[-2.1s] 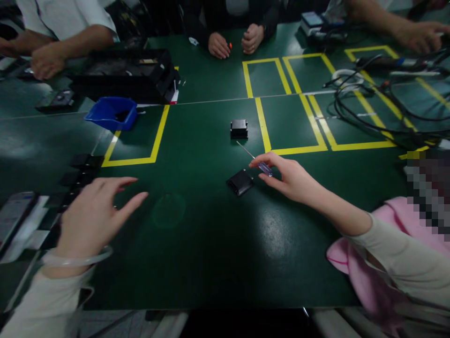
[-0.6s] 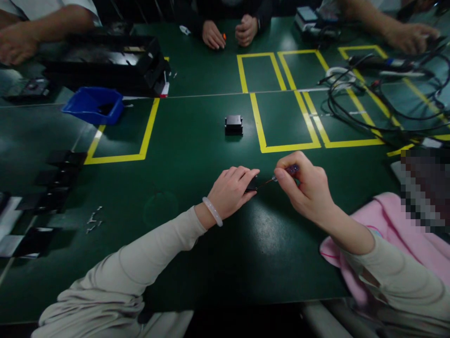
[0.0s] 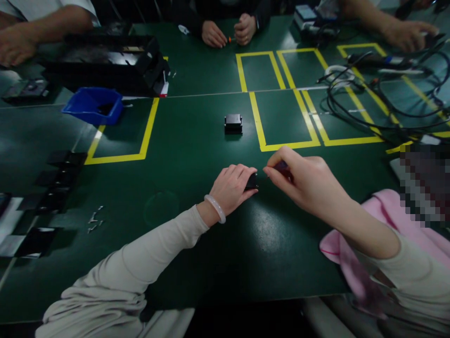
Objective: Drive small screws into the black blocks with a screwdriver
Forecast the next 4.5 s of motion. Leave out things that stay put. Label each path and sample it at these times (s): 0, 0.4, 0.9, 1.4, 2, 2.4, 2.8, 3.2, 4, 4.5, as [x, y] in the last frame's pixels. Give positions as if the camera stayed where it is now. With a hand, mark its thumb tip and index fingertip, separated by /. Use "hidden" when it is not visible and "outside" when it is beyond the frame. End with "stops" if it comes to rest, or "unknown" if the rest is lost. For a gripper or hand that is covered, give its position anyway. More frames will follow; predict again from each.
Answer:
right hand: [265, 172]/[271, 172] [259, 163]/[267, 164] [263, 164]/[263, 160] [265, 160]/[265, 159] [267, 161]/[264, 157] [267, 162]/[263, 156] [267, 161]/[265, 159] [264, 163]/[265, 161] [267, 163]/[262, 158] [268, 160]/[267, 160]

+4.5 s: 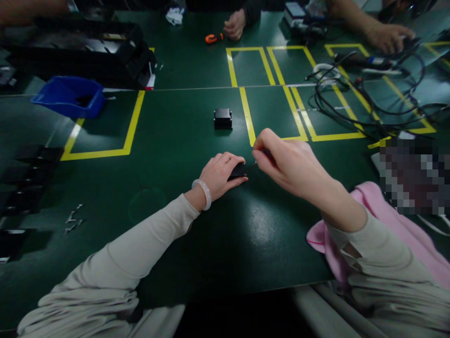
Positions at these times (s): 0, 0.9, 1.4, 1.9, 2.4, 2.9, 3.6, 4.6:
purple-handled screwdriver: [263, 158] [263, 157] [270, 157] [271, 156] [273, 155] [273, 156] [272, 157] [268, 157]
left hand: [247, 179]/[243, 163] [248, 179]/[239, 164] [241, 174]/[239, 157] [245, 173]/[238, 158] [246, 173]/[242, 158] [245, 171]/[243, 159] [245, 172]/[242, 158] [241, 171]/[238, 158]
right hand: [255, 152]/[254, 153] [252, 157]/[254, 156] [267, 152]/[271, 155] [270, 148]/[275, 152] [272, 146]/[275, 150] [272, 145]/[278, 153] [272, 146]/[278, 153] [268, 149]/[273, 151]

